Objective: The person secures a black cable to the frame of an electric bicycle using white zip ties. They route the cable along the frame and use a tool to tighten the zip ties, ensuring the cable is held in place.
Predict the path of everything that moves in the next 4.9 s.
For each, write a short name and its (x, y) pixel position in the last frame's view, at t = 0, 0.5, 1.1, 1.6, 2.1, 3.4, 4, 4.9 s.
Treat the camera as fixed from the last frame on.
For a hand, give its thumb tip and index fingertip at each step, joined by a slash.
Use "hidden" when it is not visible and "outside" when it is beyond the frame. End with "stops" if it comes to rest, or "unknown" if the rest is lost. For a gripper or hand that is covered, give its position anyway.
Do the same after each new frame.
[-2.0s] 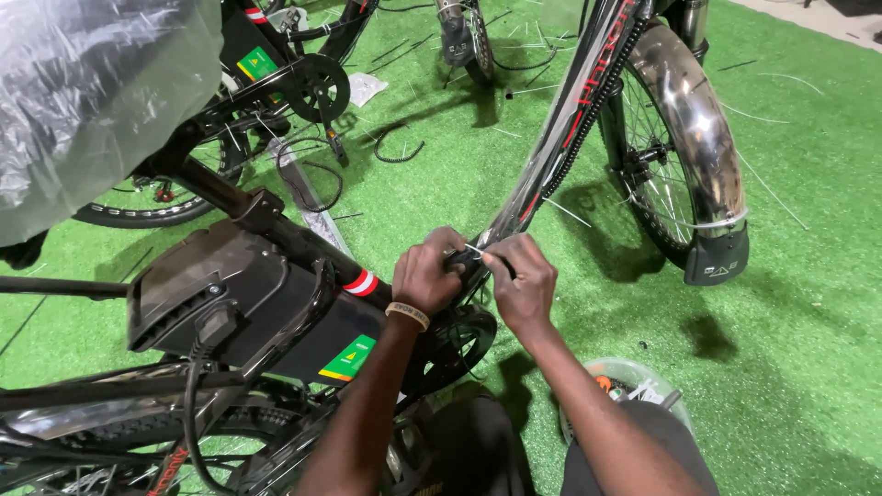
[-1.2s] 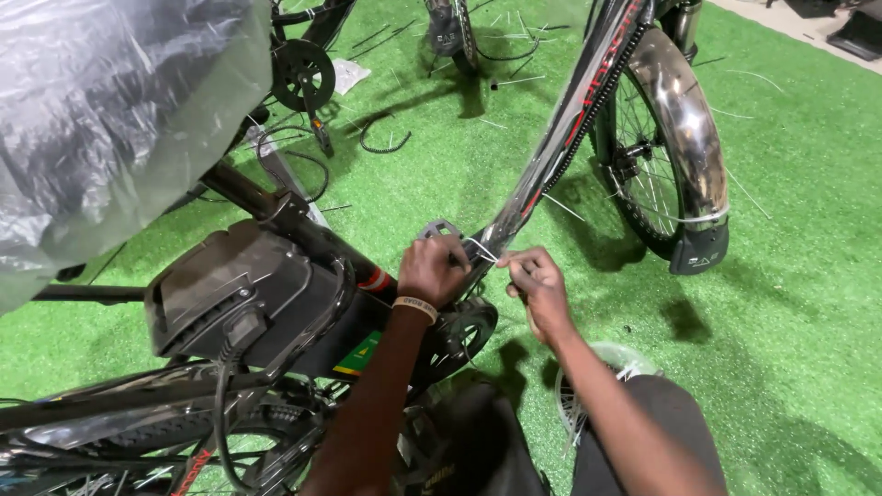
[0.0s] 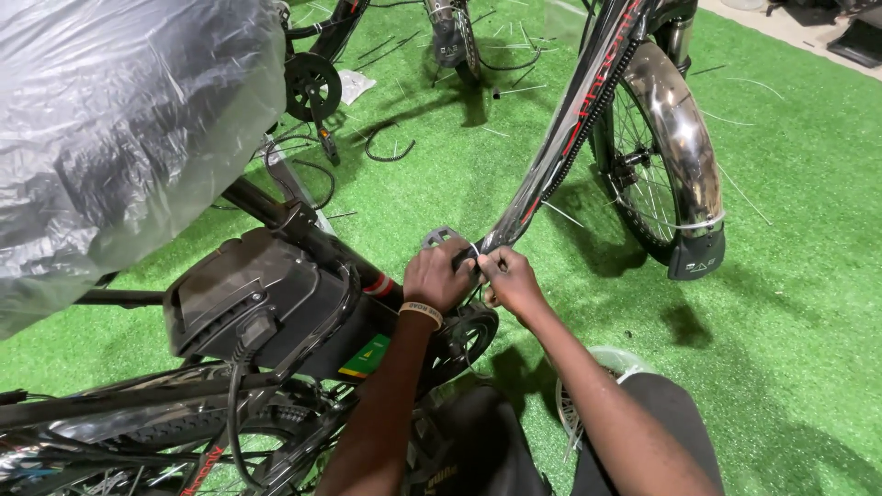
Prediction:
left hand: (470, 263)/(468, 249) (470, 265)/(465, 250) (469, 268)/(465, 248) (475, 270)/(465, 249) (472, 265)/(465, 248) (475, 262)/(469, 247) (469, 261)/(463, 246) (441, 293)/(441, 272)
right hand: (482, 258)/(482, 270) (490, 263)/(483, 267) (497, 272)/(487, 280) (497, 269)/(484, 273) (490, 261)/(476, 270) (501, 268)/(486, 273) (493, 261)/(481, 262) (622, 407)/(627, 410)

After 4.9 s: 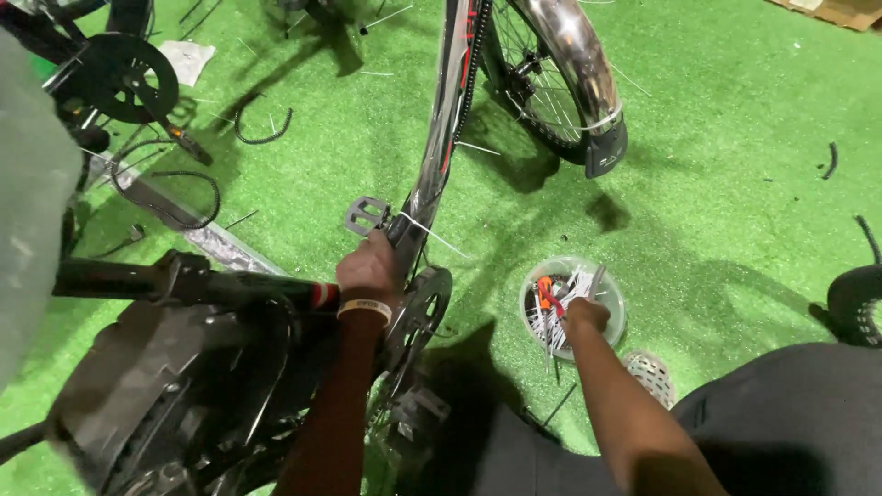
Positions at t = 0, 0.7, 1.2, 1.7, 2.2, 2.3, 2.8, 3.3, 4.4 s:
white zip tie: hidden hidden hidden hidden (457, 267) (448, 280) (426, 273) (386, 273) hidden
left hand: (385, 269)/(376, 247) (387, 271)/(370, 237) (387, 265)/(376, 236) (383, 260)/(376, 242) (382, 266)/(368, 263) (382, 276)/(367, 267) (366, 261)/(356, 255) (364, 253)/(352, 250) (368, 247)/(349, 240)
right hand: (577, 304)/(581, 305) (589, 284)/(591, 287) (568, 269)/(568, 272) (641, 254)/(641, 259) (519, 275)/(520, 264) (509, 280)/(506, 272) (474, 286)/(470, 288) (401, 276)/(394, 275) (400, 281)/(377, 282)

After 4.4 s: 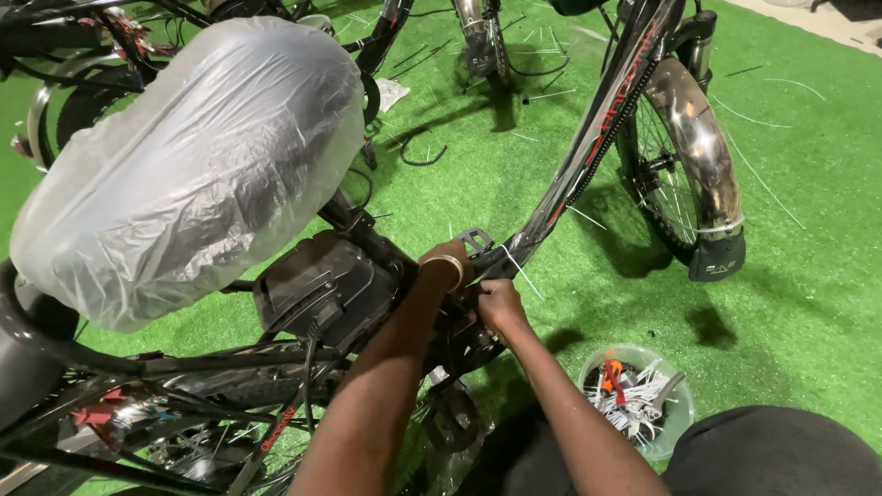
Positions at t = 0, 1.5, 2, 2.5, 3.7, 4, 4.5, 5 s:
left hand: (467, 269)/(455, 259) (478, 285)/(473, 229) (478, 278)/(470, 226) (465, 297)/(467, 285) (468, 294)/(464, 278) (466, 289)/(463, 271) (471, 298)/(466, 271) (473, 303)/(466, 269)
right hand: (483, 301)/(464, 296) (461, 284)/(443, 272) (469, 282)/(461, 275) (481, 291)/(490, 287) (484, 297)/(502, 291) (485, 301)/(494, 288) (489, 293)/(486, 284) (483, 298)/(477, 304)

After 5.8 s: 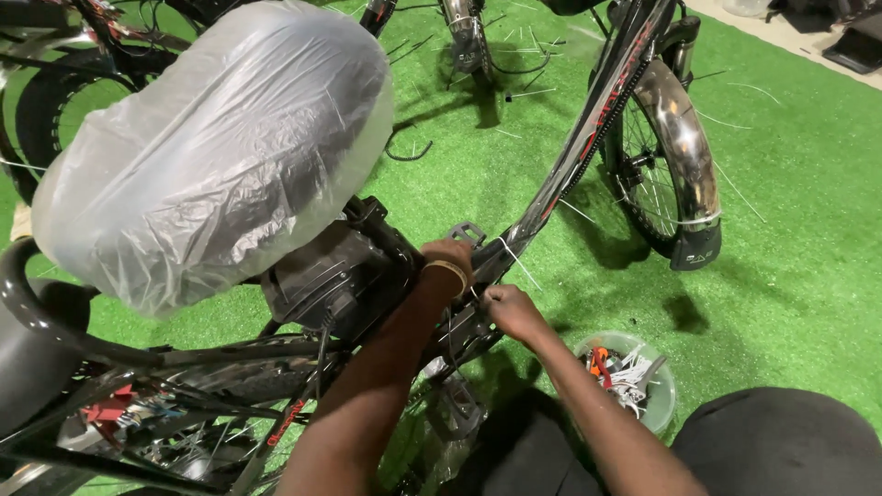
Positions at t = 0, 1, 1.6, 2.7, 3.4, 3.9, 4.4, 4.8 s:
white zip tie: (475, 293) hidden hidden hidden (473, 290) (456, 285) stops
left hand: (471, 277)/(460, 258) (460, 266)/(454, 266) (463, 276)/(457, 274) (479, 307)/(456, 281) (466, 304)/(452, 257) (462, 325)/(446, 280) (456, 322)/(449, 275) (454, 312)/(449, 272)
right hand: (482, 303)/(483, 313) (470, 297)/(474, 300) (474, 305)/(481, 313) (482, 291)/(481, 300) (480, 281)/(476, 287) (485, 290)/(485, 297) (480, 297)/(473, 307) (482, 281)/(482, 281)

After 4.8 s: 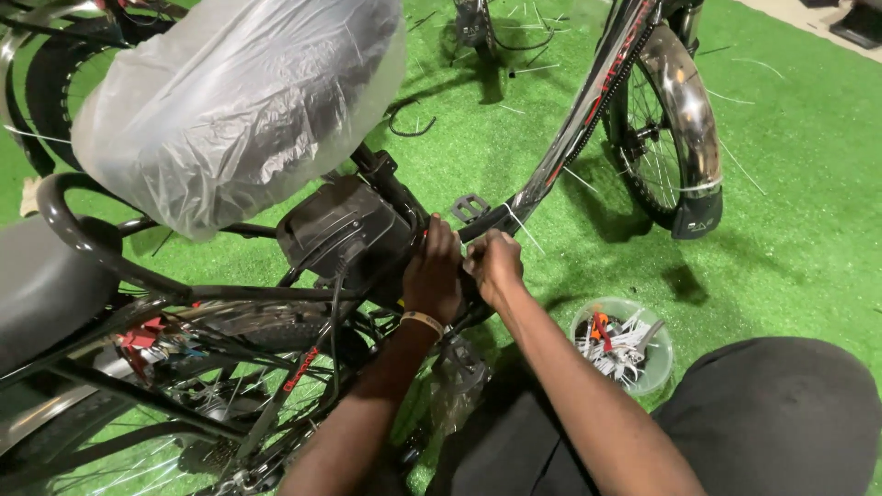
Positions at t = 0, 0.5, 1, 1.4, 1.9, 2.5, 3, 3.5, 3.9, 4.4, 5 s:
white zip tie: (463, 249) (466, 250) (472, 259) (477, 267) stops
left hand: (458, 273)/(453, 233) (452, 270)/(453, 233) (476, 235)/(478, 220) (476, 228)/(475, 218) (475, 222)/(477, 211) (475, 220)/(473, 216) (465, 222)/(464, 223) (464, 225)/(459, 214) (466, 237)/(463, 229) (465, 261)/(468, 250) (437, 326)/(460, 289)
right hand: (486, 240)/(486, 239) (482, 233)/(471, 237) (623, 227)/(617, 229) (578, 280)/(573, 280) (589, 286)/(585, 287) (522, 275)/(519, 277) (515, 234)/(514, 231) (503, 261)/(499, 249) (514, 282)/(517, 273) (549, 278)/(552, 275) (503, 247)/(497, 234)

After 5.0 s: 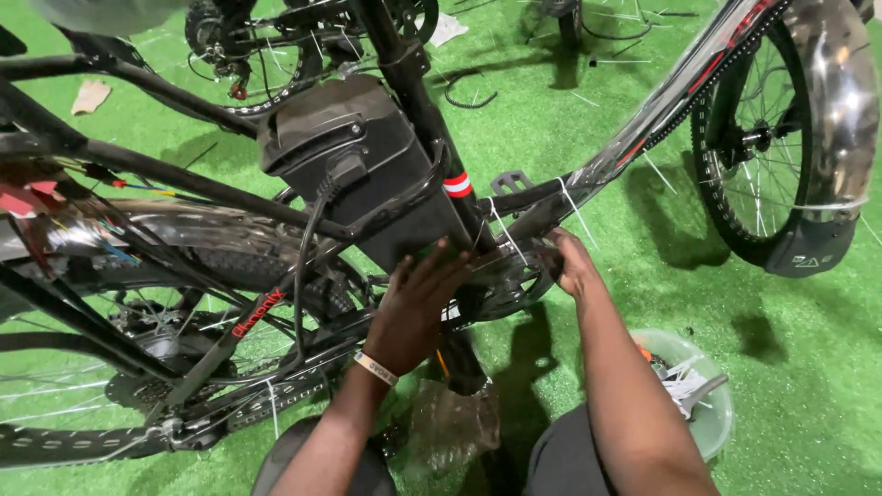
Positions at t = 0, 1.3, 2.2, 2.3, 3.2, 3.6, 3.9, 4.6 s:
white zip tie: (575, 208) (575, 208) (576, 203) (566, 201) (545, 222) stops
left hand: (434, 309)/(473, 267) (324, 326)/(312, 348) (312, 308)/(310, 338) (309, 310)/(307, 334) (272, 321)/(279, 319) (278, 334)/(267, 322) (278, 332)/(285, 336) (315, 327)/(296, 324)
right hand: (540, 239)/(537, 224) (551, 232)/(553, 232) (576, 222)/(595, 209) (569, 211)/(585, 196) (365, 325)/(364, 316) (347, 398)/(357, 381) (352, 410)/(373, 386) (389, 313)/(381, 319)

